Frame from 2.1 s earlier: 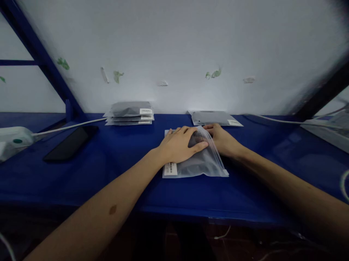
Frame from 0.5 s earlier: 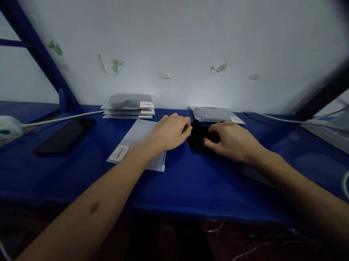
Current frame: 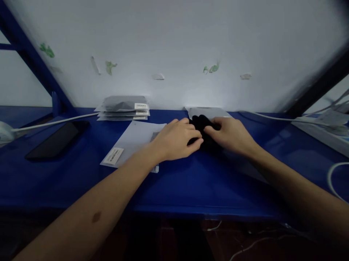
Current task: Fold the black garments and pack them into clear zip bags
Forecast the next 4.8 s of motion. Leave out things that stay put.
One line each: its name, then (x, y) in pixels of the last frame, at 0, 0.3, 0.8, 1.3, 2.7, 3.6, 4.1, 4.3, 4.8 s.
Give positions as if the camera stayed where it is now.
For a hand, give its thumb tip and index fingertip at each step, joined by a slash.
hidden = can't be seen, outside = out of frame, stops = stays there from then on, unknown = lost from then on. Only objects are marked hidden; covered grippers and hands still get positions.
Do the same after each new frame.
black garment: (203, 133) (211, 127) (199, 134) (197, 133) (214, 136) (209, 161) (214, 165) (213, 164) (209, 167)
left hand: (201, 141)/(199, 143) (185, 131)/(173, 139) (178, 129)/(171, 136) (170, 126)/(163, 133) (158, 136)/(166, 132) (156, 182)/(165, 186) (166, 170)/(171, 172) (188, 150)/(191, 148) (185, 143)/(186, 143)
right hand: (206, 127)/(208, 133) (244, 116)/(247, 123) (233, 128)/(234, 131) (233, 127)/(233, 127) (272, 134)/(267, 131) (281, 195)/(265, 178) (294, 182)/(278, 170) (259, 152)/(250, 146) (253, 148)/(244, 146)

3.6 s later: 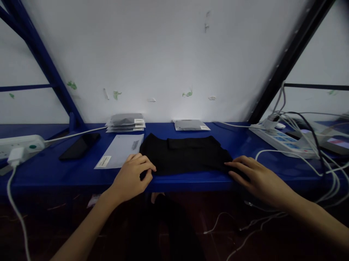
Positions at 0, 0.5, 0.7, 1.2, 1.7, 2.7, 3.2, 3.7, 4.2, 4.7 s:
black garment: (185, 155) (187, 156) (189, 158) (189, 162) (186, 159) (188, 161) stops
left hand: (151, 169)/(157, 172) (157, 159)/(160, 162) (171, 148)/(174, 147) (171, 145)/(172, 145) (169, 134)/(168, 135) (168, 138)/(168, 138) (171, 141)/(169, 138) (170, 141)/(170, 138) stops
right hand: (230, 174)/(224, 165) (233, 163)/(227, 157) (218, 148)/(214, 145) (218, 147)/(214, 146) (199, 125)/(196, 127) (204, 133)/(204, 135) stops

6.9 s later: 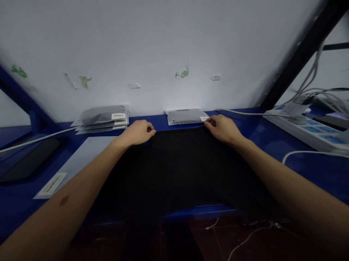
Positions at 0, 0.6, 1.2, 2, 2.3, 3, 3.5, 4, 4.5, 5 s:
black garment: (183, 170) (183, 165) (182, 171) (183, 159) (183, 157) (184, 158) (184, 158) (183, 159) (183, 158) (179, 160)
left hand: (154, 131)/(154, 133) (150, 131)/(150, 131) (153, 125)/(159, 131) (156, 138)/(157, 137) (158, 137)/(158, 138) (158, 137)/(158, 137) (157, 137)/(158, 138) (156, 137)/(157, 138) (156, 137)/(157, 138) (133, 188)/(134, 186)
right hand: (206, 122)/(205, 124) (206, 123)/(206, 125) (208, 116)/(209, 125) (205, 131)/(210, 131) (206, 128)/(210, 131) (208, 129)/(209, 132) (207, 129)/(208, 132) (206, 129)/(206, 132) (207, 129)/(206, 132) (236, 180)/(233, 167)

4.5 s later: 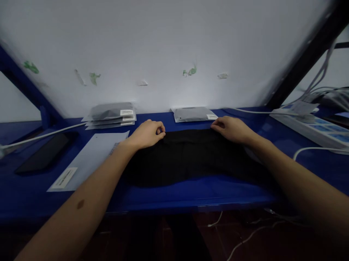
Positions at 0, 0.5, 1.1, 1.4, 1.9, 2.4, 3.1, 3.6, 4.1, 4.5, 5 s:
black garment: (190, 154) (189, 155) (190, 156) (181, 139) (180, 140) (180, 142) (181, 143) (182, 140) (182, 141) (182, 141) (185, 141)
left hand: (163, 134)/(164, 134) (146, 179)/(146, 178) (127, 168)/(128, 170) (132, 131)/(132, 133) (137, 136)/(137, 139) (137, 138)/(139, 136) (138, 138)/(140, 138) (138, 138)/(141, 138) (138, 137)/(140, 138) (137, 137)/(140, 137) (192, 163)/(185, 152)
right hand: (213, 127)/(212, 130) (245, 175)/(241, 163) (262, 165)/(257, 162) (228, 121)/(227, 125) (215, 128)/(215, 131) (218, 129)/(219, 129) (219, 129)/(220, 128) (220, 129)/(220, 128) (221, 128)/(222, 127) (219, 129)/(219, 128) (217, 129)/(216, 128)

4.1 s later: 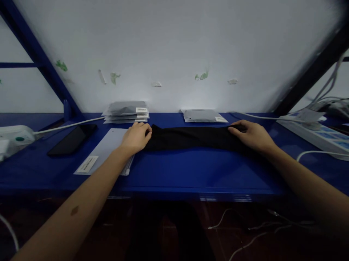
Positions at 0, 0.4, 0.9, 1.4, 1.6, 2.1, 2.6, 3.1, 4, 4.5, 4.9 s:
clear zip bag with white label: (107, 150) (107, 150) (107, 150) (107, 150) (107, 150) (107, 150) (107, 150) (113, 151) (159, 128) stops
black garment: (191, 138) (191, 138) (194, 138) (204, 139) (195, 140) (185, 144) (207, 144) (210, 145) (210, 148) (210, 152) (209, 155)
left hand: (150, 133)/(151, 133) (149, 132)/(151, 132) (201, 157)/(194, 148) (206, 161)/(201, 158) (213, 168)/(205, 167) (219, 174)/(210, 172) (220, 172)/(211, 168) (138, 150)/(132, 148) (165, 135)/(167, 135) (168, 139)/(170, 140) (167, 138)/(168, 139)
right hand: (229, 129)/(229, 129) (227, 130)/(226, 129) (225, 129)/(223, 128) (238, 110)/(235, 119) (206, 101)/(209, 104) (177, 136)/(170, 128) (197, 132)/(195, 128) (205, 128)/(204, 127) (203, 130)/(200, 132) (202, 134)/(198, 135) (198, 137)/(194, 136)

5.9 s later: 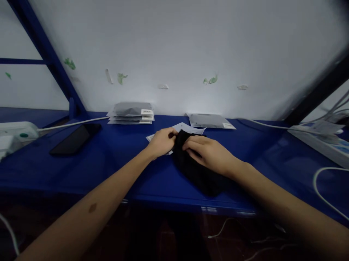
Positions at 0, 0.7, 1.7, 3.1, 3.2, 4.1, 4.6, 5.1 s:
clear zip bag with white label: (176, 135) (182, 132) (183, 135) (182, 134) (184, 136) (178, 135) (175, 136) (182, 135)
black garment: (198, 163) (190, 150) (193, 146) (179, 139) (183, 140) (183, 140) (181, 140) hidden
left hand: (176, 139)/(179, 140) (178, 141)/(179, 142) (178, 151)/(176, 153) (159, 138)/(166, 134) (163, 141)/(170, 139) (159, 149)/(165, 147) (166, 148)/(166, 149) (170, 147)/(168, 151)
right hand: (188, 151)/(181, 153) (187, 141)/(183, 144) (190, 159)/(183, 150) (191, 141)/(192, 134) (193, 140)/(194, 134) (197, 136)/(195, 131) (184, 145)/(181, 138) (175, 150)/(176, 151)

